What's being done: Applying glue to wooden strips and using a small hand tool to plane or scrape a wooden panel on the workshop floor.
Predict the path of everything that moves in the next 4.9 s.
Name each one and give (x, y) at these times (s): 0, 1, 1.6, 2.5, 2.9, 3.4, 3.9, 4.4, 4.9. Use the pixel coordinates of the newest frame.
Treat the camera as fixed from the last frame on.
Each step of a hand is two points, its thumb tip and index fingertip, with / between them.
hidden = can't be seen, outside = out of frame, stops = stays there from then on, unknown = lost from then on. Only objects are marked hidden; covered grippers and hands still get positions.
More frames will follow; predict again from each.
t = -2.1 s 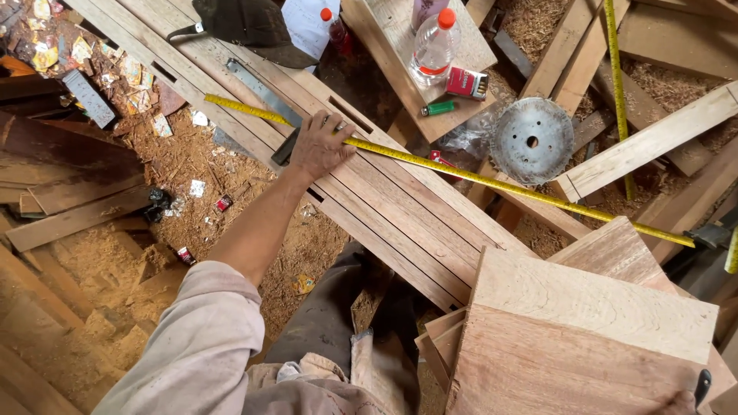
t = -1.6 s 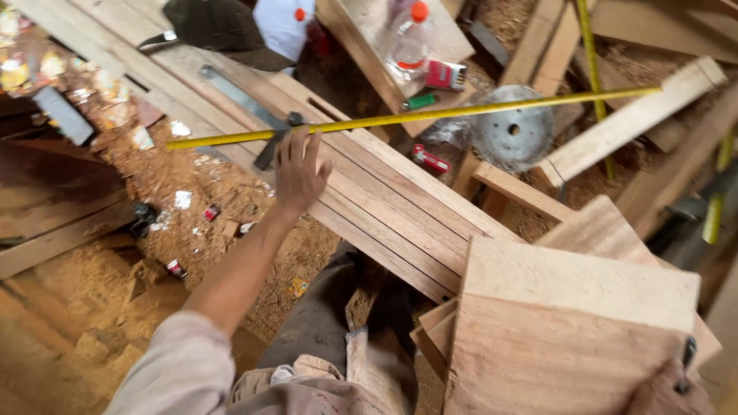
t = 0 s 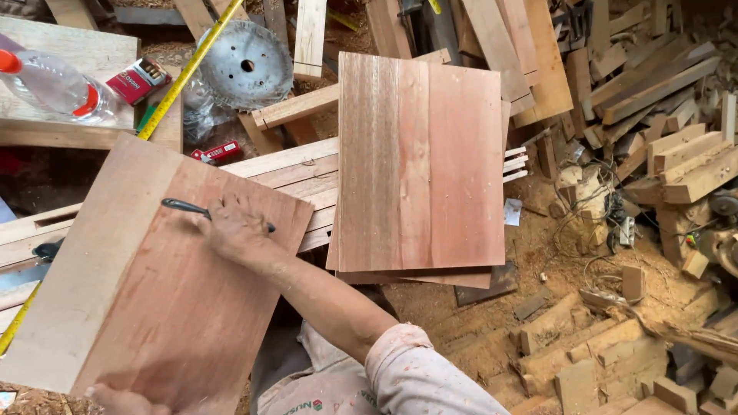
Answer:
brown wooden panel with a cream stripe: (156, 288) (170, 248) stops
pink wooden panel with a grey-brown stripe: (420, 164) (420, 164) (419, 157) (416, 155) (411, 143) (421, 151) (425, 148) stops
small black hand scraper: (217, 214) (396, 257) (391, 201) (395, 145) (403, 72) (417, 263) (416, 174) (423, 153) (424, 189)
left hand: (89, 391)/(130, 384) (304, 270)/(285, 263) (329, 246)/(319, 240) (331, 248)/(318, 239) (327, 249)/(310, 241) (345, 190)/(326, 174) (354, 183)/(329, 164) (354, 185)/(333, 164) (355, 183)/(334, 161)
right hand: (200, 220)/(217, 212) (394, 262)/(388, 251) (386, 209)/(380, 202) (391, 147)/(386, 144) (401, 73)/(399, 74) (418, 268)/(408, 255) (413, 184)/(409, 175) (424, 165)/(418, 154) (422, 194)/(416, 185)

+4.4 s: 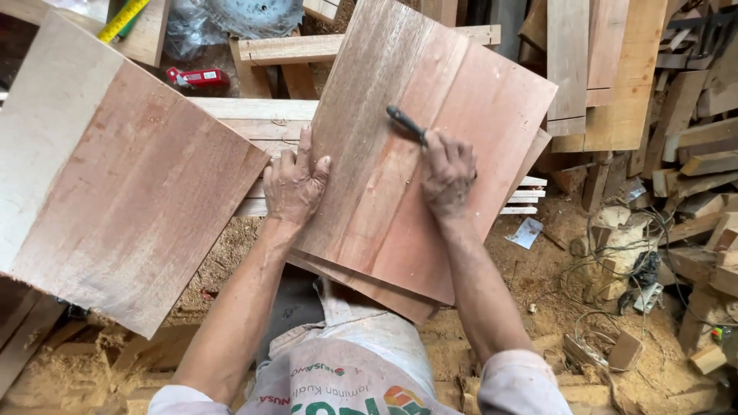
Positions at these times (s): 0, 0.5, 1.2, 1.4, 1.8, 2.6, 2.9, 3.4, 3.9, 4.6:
small black hand scraper: (429, 141) (410, 187) (401, 184) (410, 175) (403, 168) (422, 115) (472, 66) (436, 183) (475, 253) (499, 159)
left hand: (327, 158)/(308, 125) (327, 156)/(309, 122) (327, 154)/(308, 121) (328, 154)/(311, 125) (368, 165)/(335, 130) (375, 167)/(338, 127) (368, 162)/(342, 129) (357, 163)/(343, 135) (425, 69)/(419, 12) (320, 139)/(284, 121)
right hand: (425, 155)/(422, 140) (406, 191)/(402, 180) (401, 189)/(394, 178) (410, 178)/(405, 166) (406, 168)/(397, 155) (427, 113)/(423, 100) (464, 69)/(466, 66) (440, 192)/(436, 175) (475, 257)/(477, 246) (492, 166)/(500, 156)

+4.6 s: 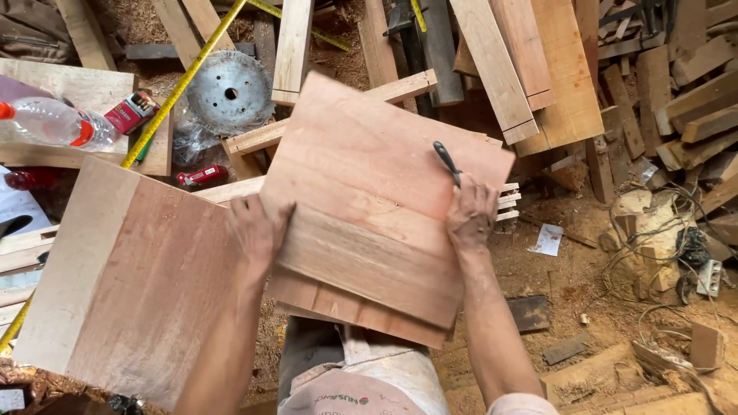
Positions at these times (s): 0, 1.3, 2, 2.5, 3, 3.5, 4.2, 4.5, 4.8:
pink wooden panel with a grey-brown stripe: (381, 198) (366, 210) (341, 219) (340, 217) (347, 267) (358, 243) (372, 217) (362, 218) (361, 219)
small black hand scraper: (458, 179) (459, 167) (453, 166) (449, 165) (493, 199) (537, 233) (314, 265) (299, 265) (383, 201)
left hand: (294, 206)/(263, 199) (282, 234)/(273, 245) (271, 253)/(277, 257) unknown
right hand: (454, 186)/(458, 176) (447, 179)/(450, 169) (503, 180)/(491, 174) (447, 173)/(450, 177) (536, 204)/(510, 203) (535, 232)/(532, 231) (318, 271)/(311, 258) (299, 273)/(300, 258) (377, 214)/(378, 202)

